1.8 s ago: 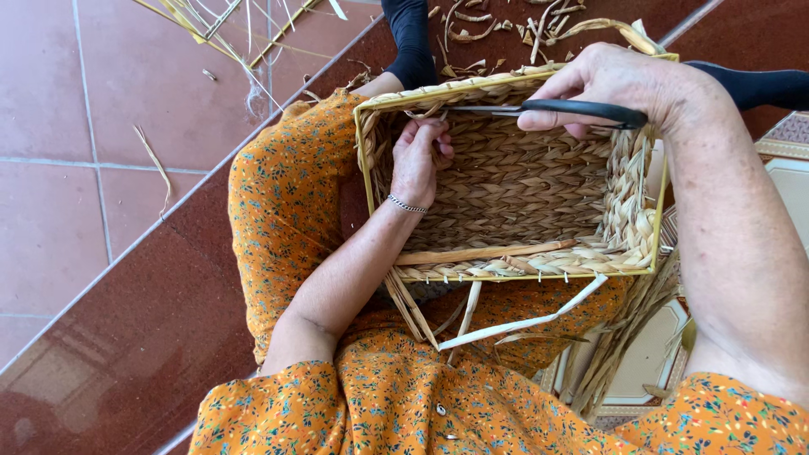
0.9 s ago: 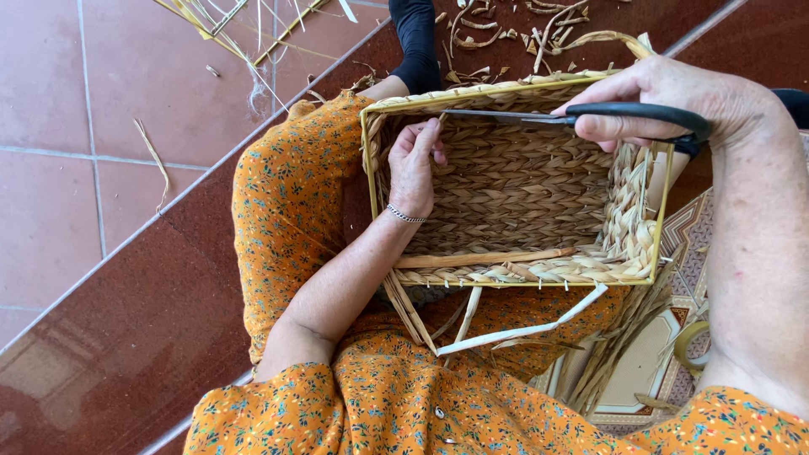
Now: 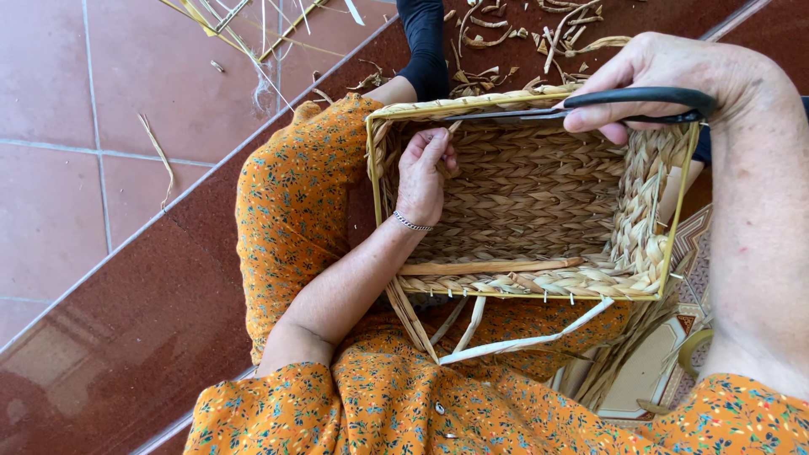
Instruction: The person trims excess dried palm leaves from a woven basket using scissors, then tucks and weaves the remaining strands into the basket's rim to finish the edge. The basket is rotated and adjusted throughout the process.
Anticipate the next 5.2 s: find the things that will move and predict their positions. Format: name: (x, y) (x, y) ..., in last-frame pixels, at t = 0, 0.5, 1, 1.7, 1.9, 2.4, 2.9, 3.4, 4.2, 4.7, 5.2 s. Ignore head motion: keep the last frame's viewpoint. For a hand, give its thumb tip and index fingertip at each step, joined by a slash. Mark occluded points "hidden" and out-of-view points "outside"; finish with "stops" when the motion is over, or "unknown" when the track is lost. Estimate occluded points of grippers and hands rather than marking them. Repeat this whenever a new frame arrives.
rectangular woven basket: (525, 192) (523, 194) (534, 194) (551, 162) (556, 165) (562, 230) (525, 218) (526, 224) (526, 231) stops
black-handled scissors: (582, 110) (567, 122) (623, 130) (737, 270) (716, 255) (652, 291) (592, 324) (535, 355) (527, 347) (512, 335) (511, 329)
left hand: (442, 134)/(446, 138) (444, 136)/(448, 142) (478, 166)/(483, 164) (451, 81)/(450, 59) (444, 83)/(446, 67) (435, 225)/(436, 204) (434, 212)/(425, 205) (435, 238)/(437, 235) (437, 248)/(438, 246) stops
right hand: (583, 124)/(577, 126) (567, 138)/(553, 128) (624, 149)/(605, 136) (711, 274)/(724, 253) (694, 266)/(712, 241) unknown

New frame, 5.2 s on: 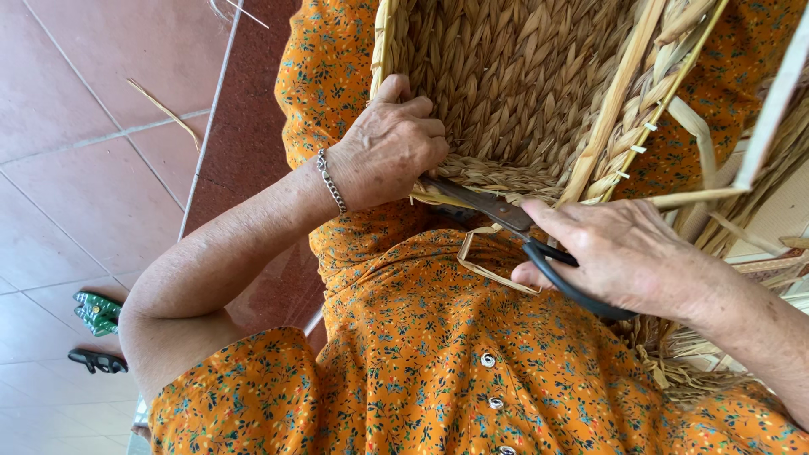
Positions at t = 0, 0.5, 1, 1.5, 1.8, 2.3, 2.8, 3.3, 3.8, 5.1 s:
rectangular woven basket: (525, 95) (527, 95) (514, 103) (526, 102) (535, 101) (530, 67) outside (524, 7) (540, 9) outside
black-handled scissors: (531, 240) (561, 251) (576, 269) (546, 255) (561, 266) (758, 277) (711, 196) (806, 133) (781, 9) (791, 11)
left hand: (422, 165)/(421, 164) (432, 141)/(436, 134) (459, 175)/(452, 163) (449, 179)/(445, 168) (454, 162)/(464, 148) (532, 156)/(542, 130) (655, 8)/(642, 7) (659, 31)/(660, 23) (654, 45)/(647, 38) (637, 68)/(659, 49)
right hand: (517, 274)/(519, 204) (546, 281)/(544, 214) (560, 314)/(582, 231) (524, 281)/(534, 228) (540, 289)/(551, 245) (729, 323)/(723, 249) (739, 221)/(674, 171) (782, 168)/(752, 141) (685, 59)/outside (689, 58)/outside

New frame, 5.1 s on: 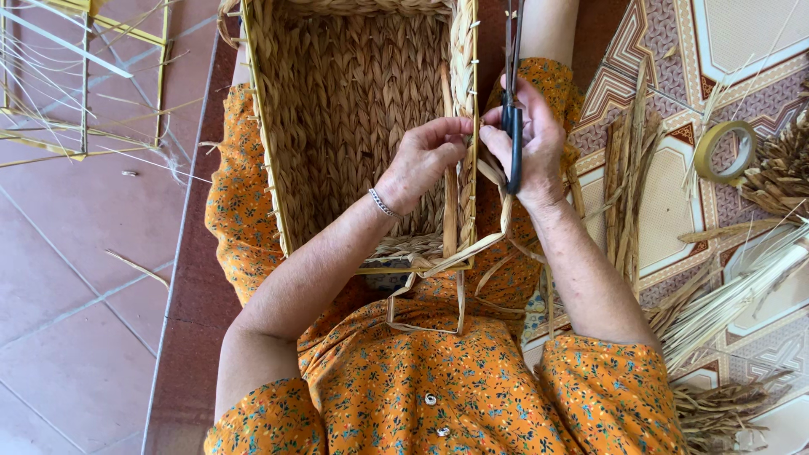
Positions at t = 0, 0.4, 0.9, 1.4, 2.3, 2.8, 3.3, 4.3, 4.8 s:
rectangular woven basket: (364, 129) (369, 127) (370, 133) (393, 158) (393, 158) (393, 158) (384, 184) (383, 141) (384, 142)
black-handled scissors: (512, 99) (512, 106) (506, 131) (613, 178) (579, 203) stops
left hand: (462, 146)/(472, 131) (466, 125)/(464, 121) (477, 153)/(474, 114) (414, 231)/(416, 209) outside outside/(283, 424) (415, 290)/(410, 260) (422, 252)/(414, 245) (432, 257)/(438, 244)
right hand: (488, 132)/(507, 78) (489, 137)/(512, 91) (492, 151)/(512, 122) (592, 187)/(621, 170) (502, 196)/(515, 166) (599, 254)/(613, 254) (631, 276)/(634, 263) (532, 150)/(548, 142) (494, 166)/(498, 159)

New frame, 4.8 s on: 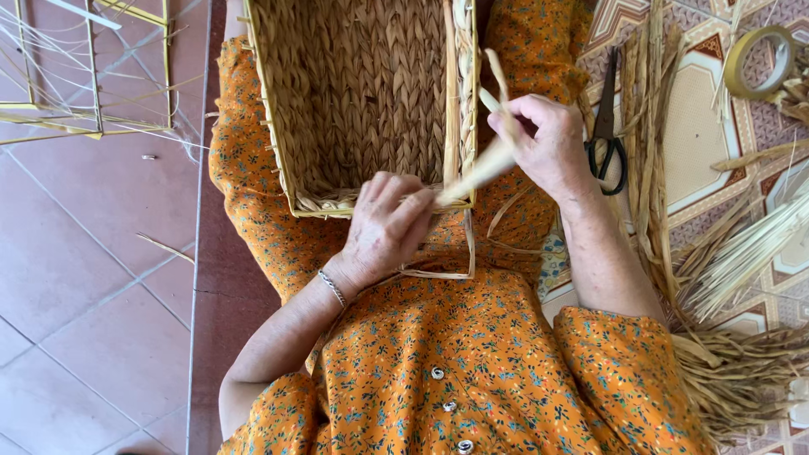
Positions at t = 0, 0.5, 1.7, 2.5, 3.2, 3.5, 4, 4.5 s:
rectangular woven basket: (367, 95) (353, 99) (338, 73) outside outside outside (288, 65) (257, 0)
left hand: (430, 216)/(434, 200) (456, 217)/(458, 205) (282, 99)/(237, 61) (207, 69)/outside outside outside (114, 37)/(139, 13) (197, 79)/(211, 49)
right hand: (493, 117)/(499, 110) (538, 134)/(490, 129) (428, 137)/(439, 91) (446, 71)/(466, 21) (419, 89)/(436, 83) (382, 119)/(394, 107) (435, 167)/(437, 155) (373, 67)/(387, 9)

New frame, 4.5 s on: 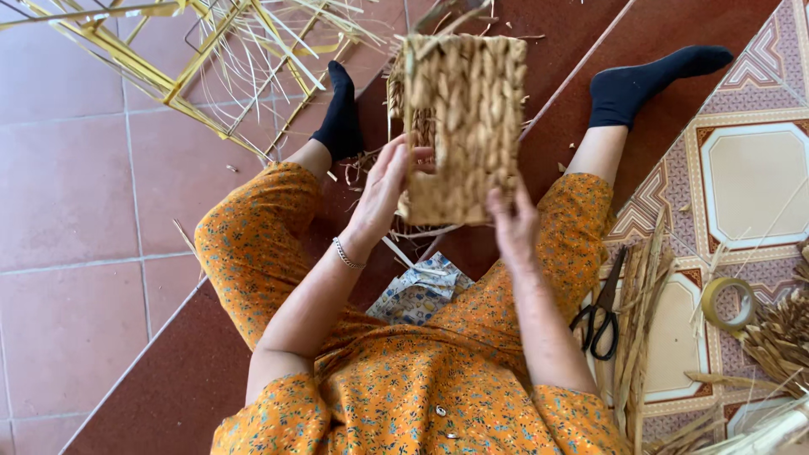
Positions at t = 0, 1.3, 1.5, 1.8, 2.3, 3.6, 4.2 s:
rectangular woven basket: (461, 130) (416, 219) (412, 219) (409, 213) (418, 218) (459, 207) (506, 242)
left hand: (395, 146)/(406, 135) (432, 235)/(451, 193) (422, 238)/(445, 202) (420, 254)/(441, 213) (400, 256)/(390, 221) (328, 179)/(327, 191) (398, 210)/(414, 190)
right hand: (496, 195)/(510, 170) (476, 229)/(463, 209) (475, 231)/(459, 210) (479, 227)/(453, 212) (483, 230)/(490, 206) (569, 165)/(574, 143) (592, 236)/(648, 210)

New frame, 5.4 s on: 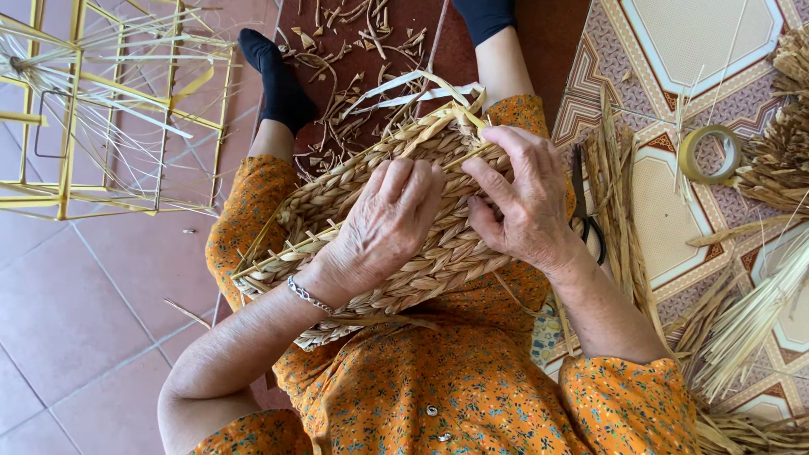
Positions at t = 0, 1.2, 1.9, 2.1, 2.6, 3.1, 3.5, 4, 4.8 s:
left hand: (418, 212)/(434, 163) (375, 205)/(372, 181) (380, 214)/(393, 173) (377, 226)/(389, 183) (321, 230)/(339, 193) (330, 266)/(330, 222) (320, 265)/(317, 230) (276, 272)/(256, 251) (291, 282)/(278, 254)
right hand: (475, 190)/(468, 159) (427, 204)/(417, 177) (436, 190)/(408, 170) (438, 180)/(419, 166) (386, 219)/(372, 202) (370, 232)/(347, 224) (376, 226)/(349, 221) (356, 239)/(337, 229) (340, 252)/(314, 242)

